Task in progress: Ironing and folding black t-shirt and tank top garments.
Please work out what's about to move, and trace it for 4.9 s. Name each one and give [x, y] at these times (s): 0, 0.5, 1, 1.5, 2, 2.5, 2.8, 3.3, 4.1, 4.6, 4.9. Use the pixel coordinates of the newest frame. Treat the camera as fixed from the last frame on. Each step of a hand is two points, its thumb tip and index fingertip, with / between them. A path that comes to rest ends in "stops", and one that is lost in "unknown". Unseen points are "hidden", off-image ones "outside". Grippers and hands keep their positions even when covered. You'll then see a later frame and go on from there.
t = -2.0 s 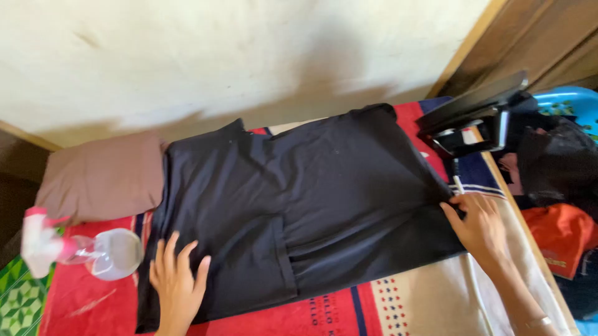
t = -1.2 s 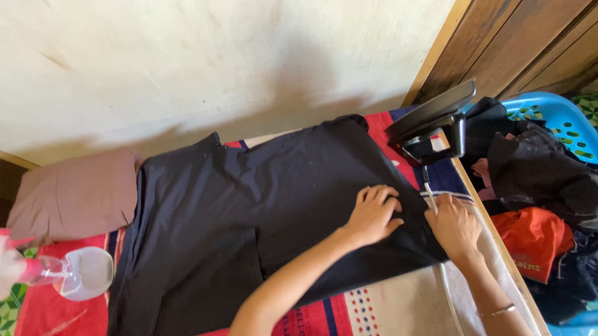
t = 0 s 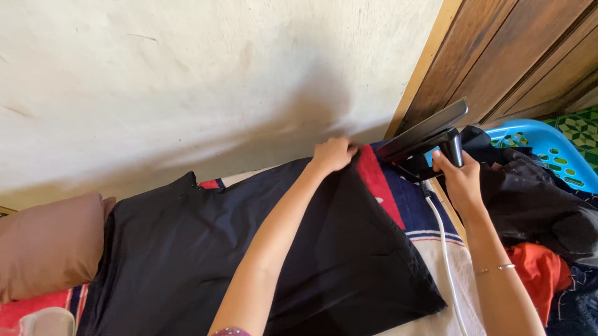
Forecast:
black t-shirt: [257, 257] [264, 263] [263, 270] [281, 262] [279, 262] [270, 289] [274, 289] [273, 290] [230, 313] [224, 311] [244, 302]
black clothes iron: [425, 145] [402, 162] stops
left hand: [355, 151]/[353, 145] [345, 150]/[342, 130] [152, 207]/[121, 204] [140, 197]/[136, 193] [154, 202]/[152, 186] [117, 303]/[115, 273] [103, 317]/[106, 298] outside outside/[117, 304] [90, 329]/[103, 314] [96, 309]/[104, 300]
right hand: [435, 153]/[437, 160] [356, 208]/[355, 196] [387, 206]/[387, 196] [354, 178]/[338, 158] [359, 173]/[357, 168] [398, 225]/[393, 218] [407, 211]/[404, 207] [421, 232]/[416, 230] outside/[168, 318] outside outside

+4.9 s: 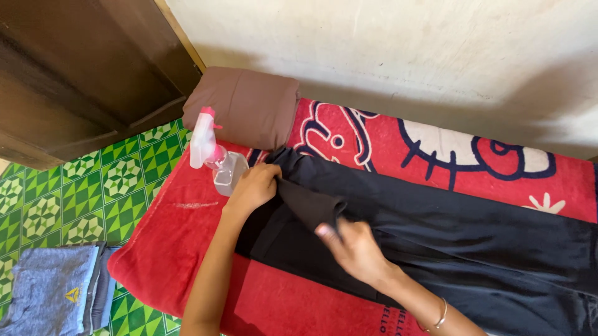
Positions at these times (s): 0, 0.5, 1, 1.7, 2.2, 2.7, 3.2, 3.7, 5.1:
black t-shirt: [411, 245] [419, 245] [416, 244] [412, 239] [407, 239] [408, 239] [410, 245] [421, 249] [390, 246]
left hand: [271, 178]/[278, 174] [280, 168]/[281, 160] [265, 155]/[269, 148] [269, 139]/[261, 143] [268, 164]/[280, 151] [273, 156]/[277, 152] [325, 201]/[322, 174] [437, 274]/[439, 253] outside
right hand: [321, 231]/[339, 240] [391, 206]/[385, 207] [421, 199]/[427, 199] [397, 190]/[406, 184] [388, 186]/[396, 177] [402, 184]/[408, 180] [383, 228]/[384, 212] outside [594, 249]/outside

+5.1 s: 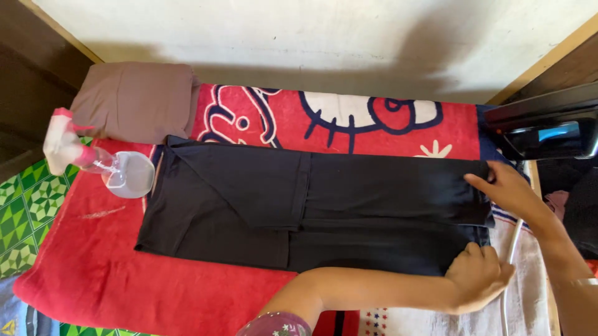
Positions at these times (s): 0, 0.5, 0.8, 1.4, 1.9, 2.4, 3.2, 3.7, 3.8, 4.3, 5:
black t-shirt: [313, 210] [271, 209] [266, 206] [257, 202] [267, 204] [369, 221] [363, 215] [341, 188] [333, 182] [335, 185] [332, 191]
left hand: [491, 281]/[493, 265] [366, 255]/[371, 211] [280, 250]/[279, 241] [341, 289]/[354, 271] [372, 269]/[373, 263] [437, 322]/[446, 313] [255, 199]/[242, 194] [228, 149]/[225, 150] [222, 137]/[217, 138] [330, 219]/[311, 208] [339, 224]/[335, 206]
right hand: [470, 178]/[487, 164] [391, 138]/[386, 122] [285, 153]/[302, 159] [367, 138]/[364, 132] [356, 168]/[366, 159] [481, 220]/[483, 205] [303, 134]/[319, 131] [293, 87]/[303, 92] [288, 77]/[299, 80] [363, 185]/[350, 161] [382, 191]/[366, 188]

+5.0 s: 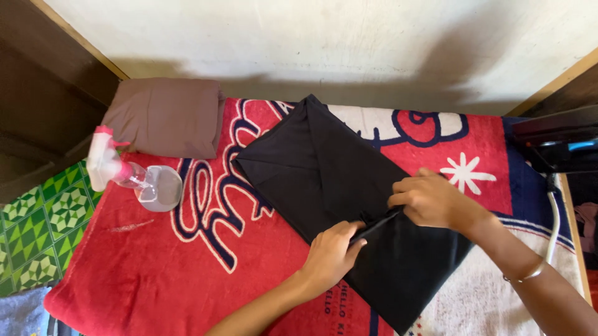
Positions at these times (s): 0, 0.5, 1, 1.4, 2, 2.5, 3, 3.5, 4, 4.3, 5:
black t-shirt: [355, 207] [356, 208] [352, 203] [349, 205] [356, 218] [361, 223] [341, 206] [323, 175] [320, 172] [318, 185] [311, 173]
left hand: [364, 242]/[359, 223] [348, 221]/[338, 209] [355, 285]/[369, 237] [364, 305]/[397, 280] [359, 325]/[402, 308] [339, 300]/[370, 275] [328, 279]/[350, 249] [298, 214]/[304, 203] [263, 162]/[252, 157] [255, 179]/[240, 169] [335, 196]/[312, 169]
right hand: [407, 208]/[389, 204] [378, 185]/[364, 182] [401, 205]/[394, 180] [474, 238]/[447, 216] [481, 264]/[470, 250] [450, 247]/[435, 217] [398, 204]/[384, 190] [374, 157]/[373, 160] [343, 119]/[347, 114] [339, 127]/[336, 123] [326, 158]/[323, 135]

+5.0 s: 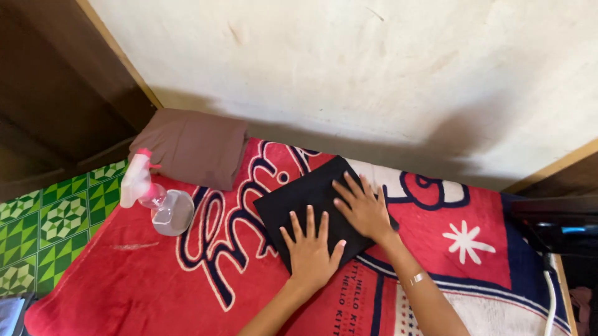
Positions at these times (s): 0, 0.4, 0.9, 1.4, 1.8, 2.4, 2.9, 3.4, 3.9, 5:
black t-shirt: [322, 217] [326, 223] [356, 192] [400, 236] [396, 239] [394, 244] [384, 267] [377, 255] [379, 250] [380, 248]
left hand: [343, 244]/[324, 213] [275, 209]/[252, 197] [299, 167]/[294, 156] [324, 199]/[337, 194] [346, 261]/[331, 257] [350, 272]/[343, 265] [335, 203]/[331, 193] [332, 193]/[328, 189] [319, 239]/[310, 243] [315, 254]/[306, 254]
right hand: [338, 204]/[337, 182] [334, 171]/[349, 159] [413, 159]/[418, 146] [380, 320]/[366, 293] [383, 240]/[369, 234] [383, 191]/[379, 178] [446, 227]/[445, 206] [426, 208]/[427, 207] [449, 251]/[452, 260] [443, 276]/[458, 281]

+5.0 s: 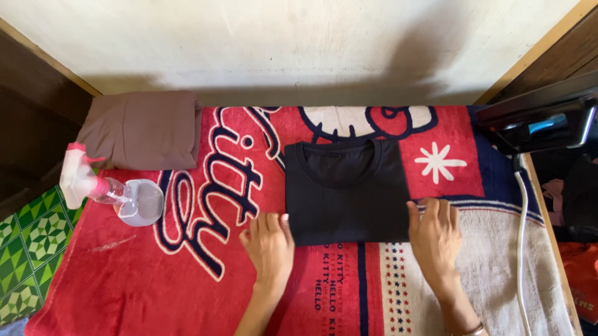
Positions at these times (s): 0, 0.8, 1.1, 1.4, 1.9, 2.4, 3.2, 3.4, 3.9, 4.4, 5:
black clothes iron: [539, 121] [540, 117] [482, 128] [404, 186] [398, 169] [359, 196] [317, 203] [304, 195] [281, 178] [386, 202] [398, 168]
left hand: [285, 215]/[277, 218] [308, 199]/[290, 182] [283, 181]/[274, 176] [286, 148]/[280, 159] [285, 150]/[279, 157] [286, 149]/[280, 154] [279, 179]/[275, 188] [291, 238]/[281, 239] [287, 234]/[280, 234] [288, 221]/[282, 224] [283, 225]/[278, 221]
right hand: [410, 202]/[426, 203] [555, 117]/[558, 119] [528, 96]/[519, 108] [424, 158]/[405, 163] [415, 140]/[404, 147] [373, 193]/[363, 204] [346, 183]/[333, 190] [319, 167]/[312, 175] [289, 139]/[287, 151] [415, 165]/[401, 171] [424, 126]/[409, 136]

